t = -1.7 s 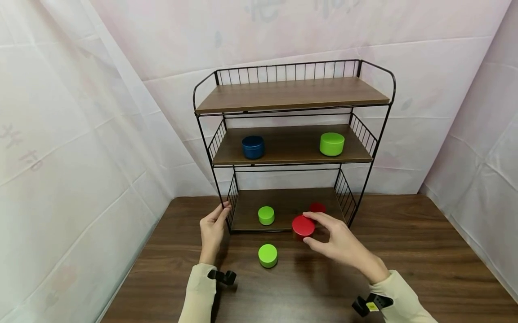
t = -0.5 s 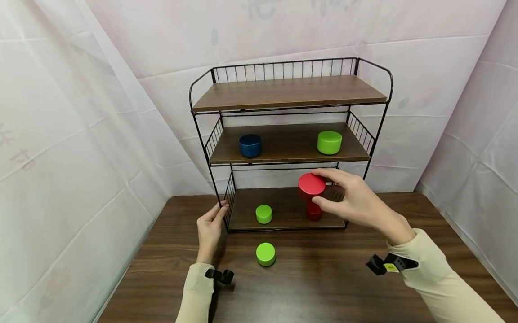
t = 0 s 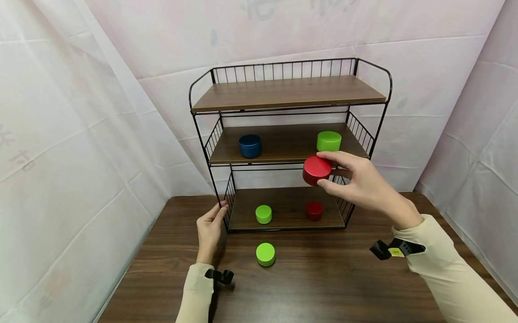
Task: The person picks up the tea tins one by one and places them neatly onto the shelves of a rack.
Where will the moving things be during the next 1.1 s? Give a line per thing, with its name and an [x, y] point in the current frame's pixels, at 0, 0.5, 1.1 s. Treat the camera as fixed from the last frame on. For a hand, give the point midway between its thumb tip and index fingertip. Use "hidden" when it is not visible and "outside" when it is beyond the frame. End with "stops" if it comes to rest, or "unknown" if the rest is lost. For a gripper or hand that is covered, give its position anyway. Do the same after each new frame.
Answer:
red round tea tin: [317, 170] [325, 148] [338, 114]
right hand: [313, 170] [320, 147] [333, 111]

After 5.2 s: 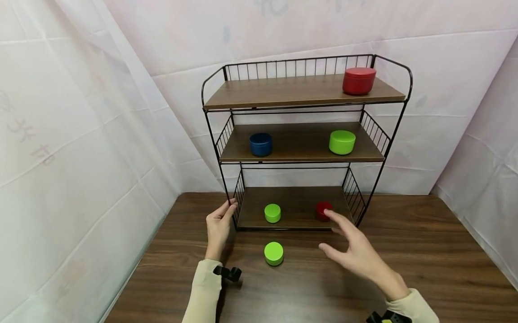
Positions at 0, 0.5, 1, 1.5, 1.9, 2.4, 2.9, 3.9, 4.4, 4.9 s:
right hand: [316, 228] [295, 246] [285, 248] [278, 249] [277, 249] [276, 251] [274, 254] [269, 257] [266, 255] [266, 255]

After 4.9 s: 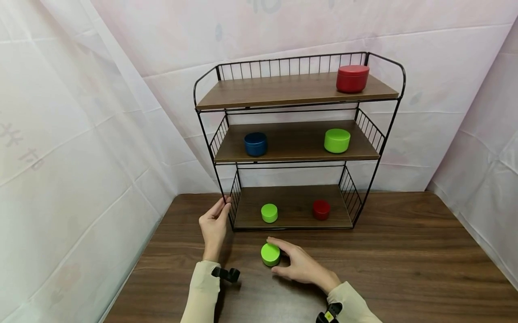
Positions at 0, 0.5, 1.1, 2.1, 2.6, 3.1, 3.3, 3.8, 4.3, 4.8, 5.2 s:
lime green round tea tin: [270, 254] [270, 254] [270, 254] [270, 255] [270, 255] [270, 256] [270, 255] [269, 251] [268, 249] [270, 243] [272, 235]
right hand: [263, 255] [262, 255] [263, 255] [263, 255] [264, 257] [263, 257] [264, 256] [263, 251] [262, 249] [264, 243] [266, 234]

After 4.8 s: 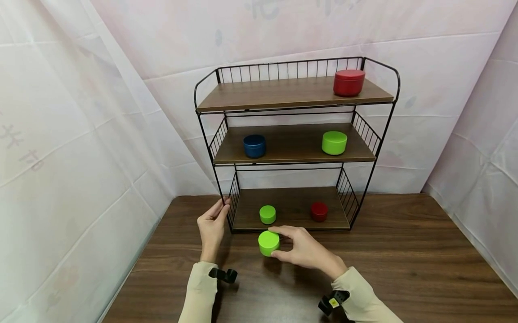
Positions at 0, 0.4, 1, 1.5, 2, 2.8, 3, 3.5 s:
lime green round tea tin: [269, 243] [270, 235] [269, 226] [270, 211] [271, 191] [264, 164] [264, 158] [265, 138]
right hand: [263, 243] [265, 235] [264, 226] [265, 211] [266, 192] [260, 165] [260, 158] [261, 138]

